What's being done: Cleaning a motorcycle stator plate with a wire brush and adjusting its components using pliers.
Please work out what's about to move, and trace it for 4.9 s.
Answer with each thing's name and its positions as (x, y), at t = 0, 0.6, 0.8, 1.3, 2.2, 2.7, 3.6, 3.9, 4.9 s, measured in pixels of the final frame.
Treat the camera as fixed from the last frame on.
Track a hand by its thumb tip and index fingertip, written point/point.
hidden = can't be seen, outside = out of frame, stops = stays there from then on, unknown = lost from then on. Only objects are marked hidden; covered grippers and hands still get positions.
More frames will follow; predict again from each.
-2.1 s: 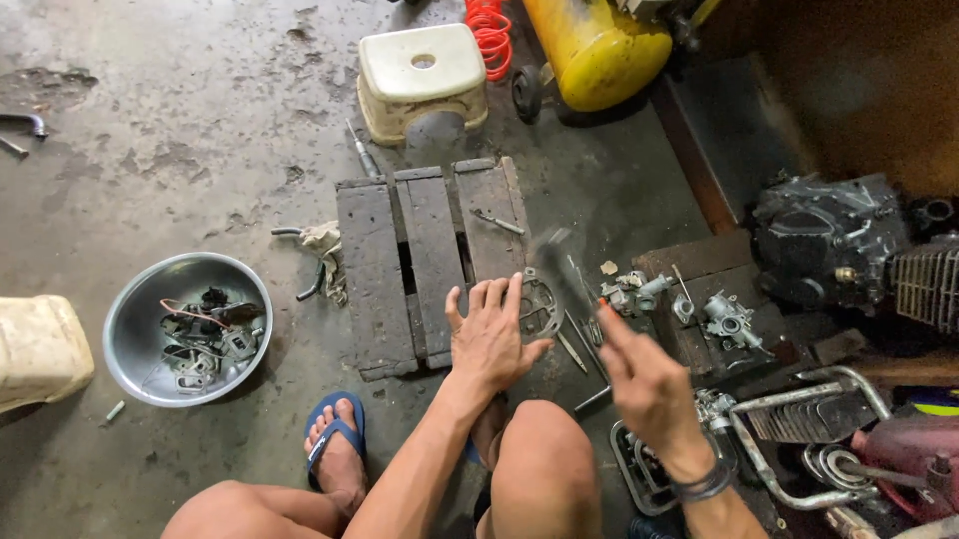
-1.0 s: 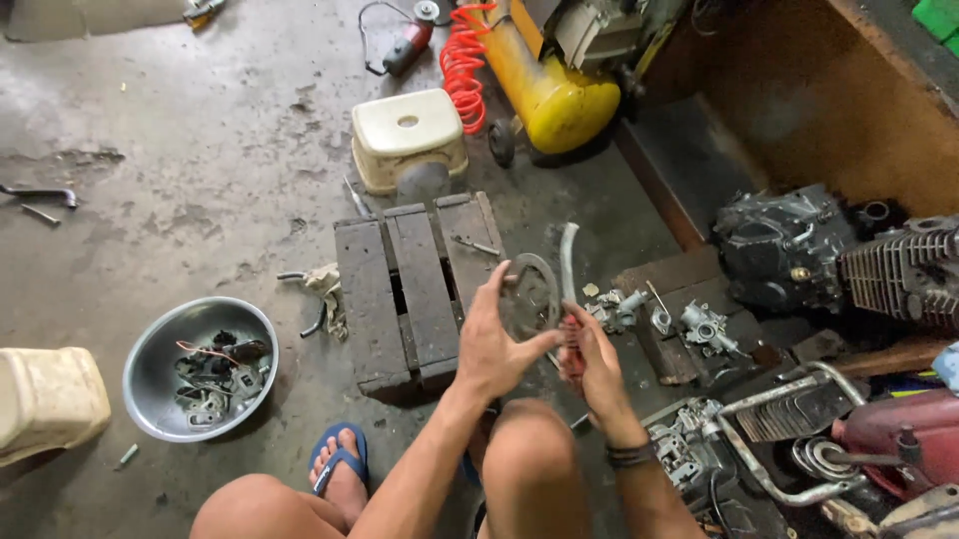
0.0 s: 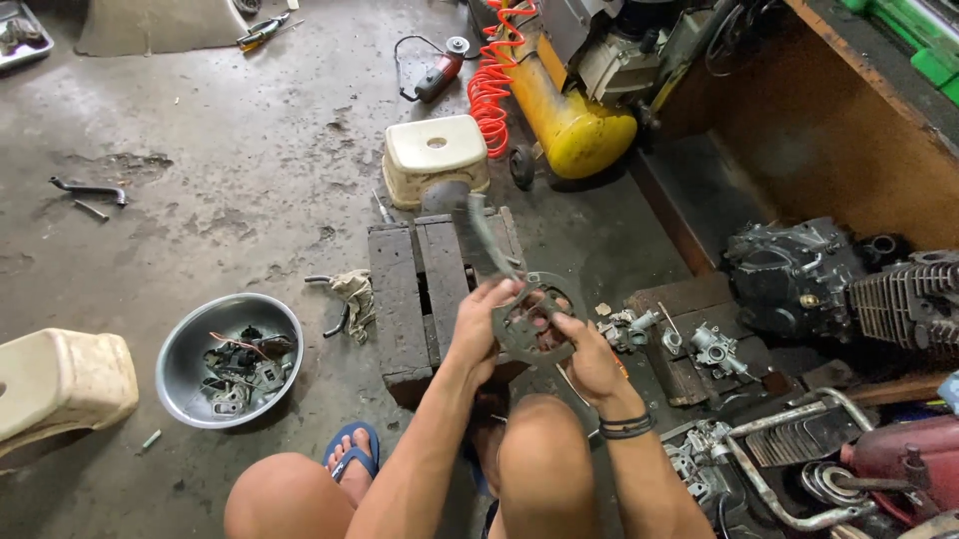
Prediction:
round metal stator plate: (535, 317) (592, 313) (602, 316) (549, 320) (558, 309) (539, 311) (532, 323) (530, 326) (546, 325)
wire brush: (494, 253) (507, 334) (509, 333) (497, 322) (498, 317) (496, 321) (500, 322) (498, 325) (513, 327)
left hand: (515, 282)/(520, 278) (508, 360)/(496, 349) (492, 350)/(494, 349) (471, 339)/(476, 332) (471, 335)/(475, 334) (472, 343)/(473, 338) (476, 341)/(479, 335) (475, 344)/(479, 337) (488, 340)/(489, 342)
right hand: (550, 309)/(531, 314) (635, 298)/(588, 278) (648, 305)/(606, 285) (533, 334)/(548, 308) (543, 310)/(551, 288) (518, 327)/(525, 300) (511, 337)/(522, 312) (513, 336)/(522, 310) (523, 335)/(534, 315)

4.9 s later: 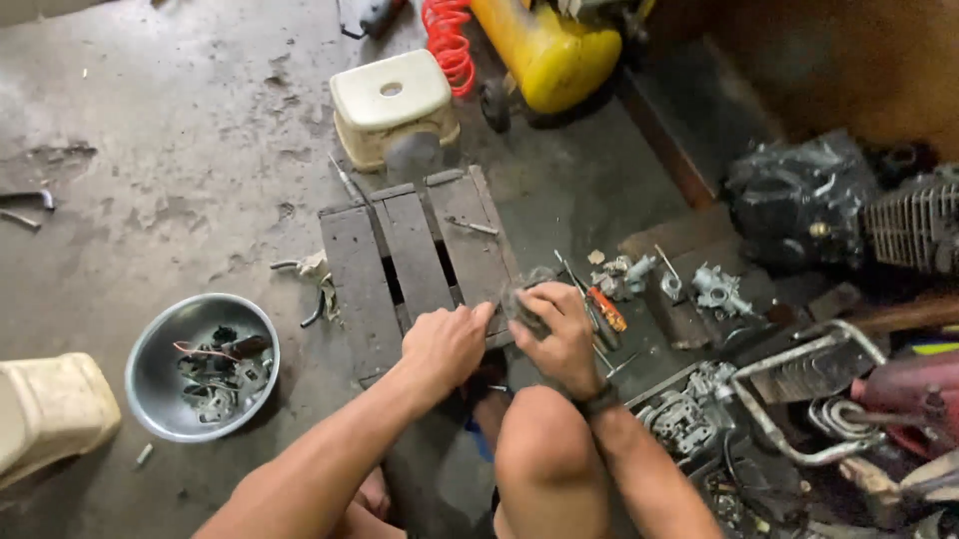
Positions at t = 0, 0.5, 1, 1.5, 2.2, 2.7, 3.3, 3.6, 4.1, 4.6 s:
round metal stator plate: (532, 305) (567, 285) (593, 293) (575, 300) (534, 304) (581, 285) (576, 290) (557, 297) (551, 309) (580, 290)
right hand: (508, 319)/(518, 295) (560, 286)/(569, 273) (650, 275)/(603, 271) (601, 293)/(585, 269) (517, 330)/(530, 298) (568, 287)/(582, 270) (562, 289)/(577, 273) (544, 299)/(557, 279) (529, 330)/(543, 297) (568, 284)/(583, 275)

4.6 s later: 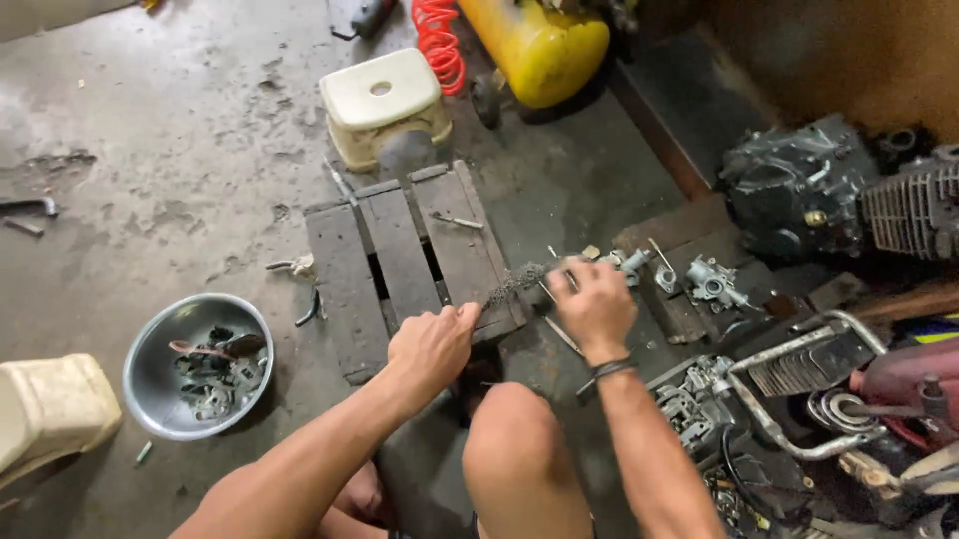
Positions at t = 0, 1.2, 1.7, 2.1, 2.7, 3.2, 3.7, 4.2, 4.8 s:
round metal stator plate: (566, 281) (524, 295) (518, 296) (516, 294) (553, 272) (555, 278) (530, 295) (600, 284) (610, 291)
right hand: (554, 275)/(570, 266) (504, 330)/(524, 285) (493, 332)/(510, 298) (496, 324)/(515, 276) (537, 277)/(553, 248) (536, 293)/(555, 254) (514, 317)/(530, 273) (587, 282)/(606, 267) (611, 309)/(614, 307)

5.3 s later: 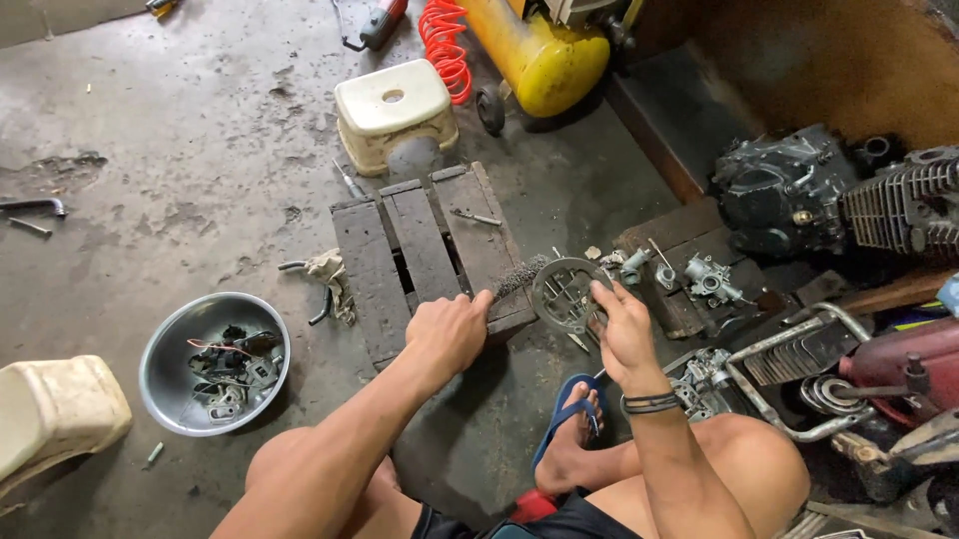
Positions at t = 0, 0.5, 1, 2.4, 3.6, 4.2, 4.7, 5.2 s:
round metal stator plate: (571, 295) (567, 278) (567, 280) (536, 288) (530, 281) (546, 279) (537, 280) (572, 264)
right hand: (592, 285)/(589, 283) (610, 270)/(576, 265) (613, 264)/(578, 270) (519, 308)/(525, 280) (512, 297)/(520, 271) (535, 285)/(544, 267) (520, 295)/(531, 271) (555, 265)/(568, 246)

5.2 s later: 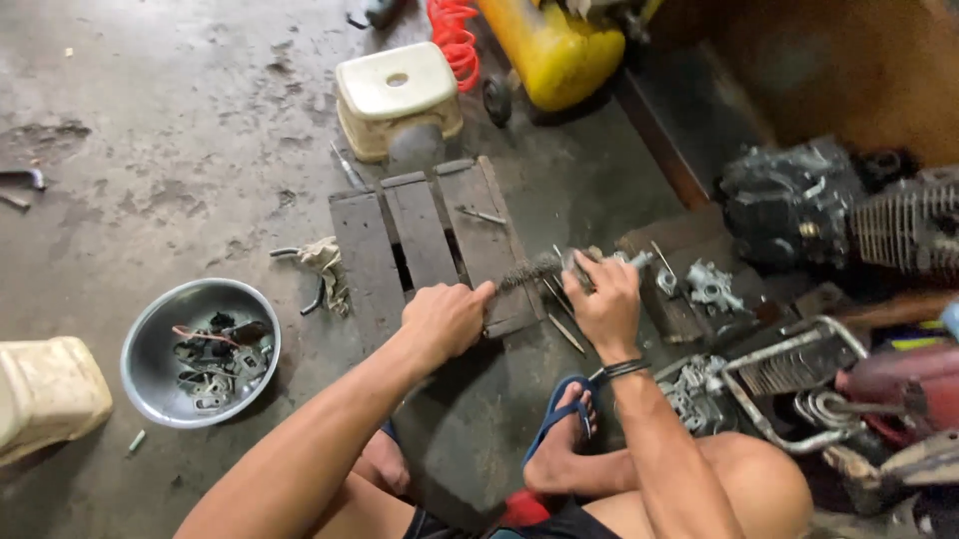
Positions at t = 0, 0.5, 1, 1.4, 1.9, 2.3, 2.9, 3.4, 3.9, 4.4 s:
round metal stator plate: (578, 273) (536, 293) (541, 287) (570, 283) (602, 286) (589, 300) (574, 284) (571, 284) (537, 293) (572, 280)
right hand: (561, 272)/(576, 253) (514, 316)/(525, 284) (524, 300)/(536, 275) (556, 280)/(571, 265) (625, 271)/(614, 274) (644, 284)/(600, 299) (554, 285)/(568, 265) (557, 291)/(570, 269) (518, 313)/(527, 287) (559, 283)/(574, 263)

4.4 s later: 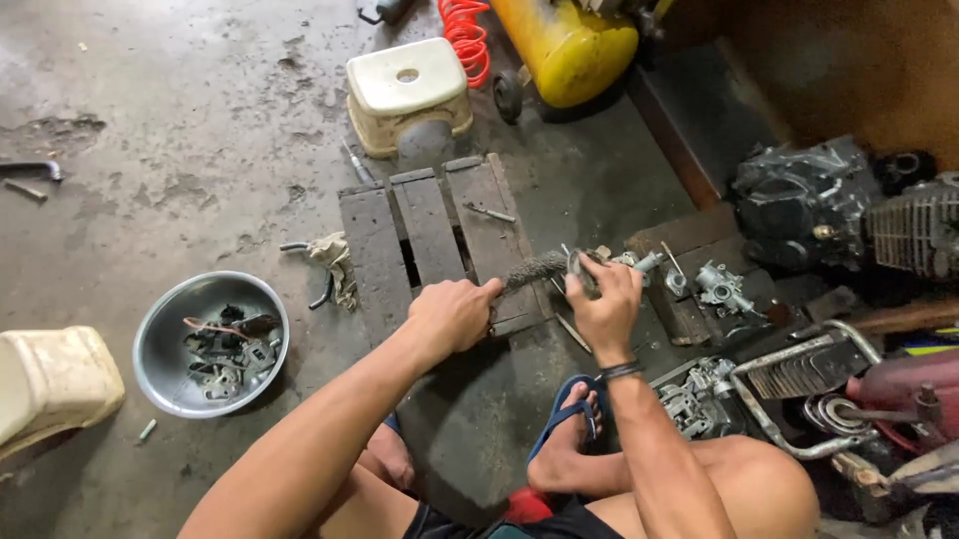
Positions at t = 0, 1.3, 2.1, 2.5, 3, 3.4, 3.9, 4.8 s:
round metal stator plate: (580, 275) (577, 280) (607, 295) (549, 286) (543, 289) (557, 283) (540, 290) (559, 281)
right hand: (566, 278)/(582, 258) (562, 279)/(574, 267) (658, 280)/(620, 290) (524, 308)/(542, 277) (520, 312)/(536, 283) (540, 291)/(557, 267) (514, 315)/(527, 285) (547, 293)/(561, 269)

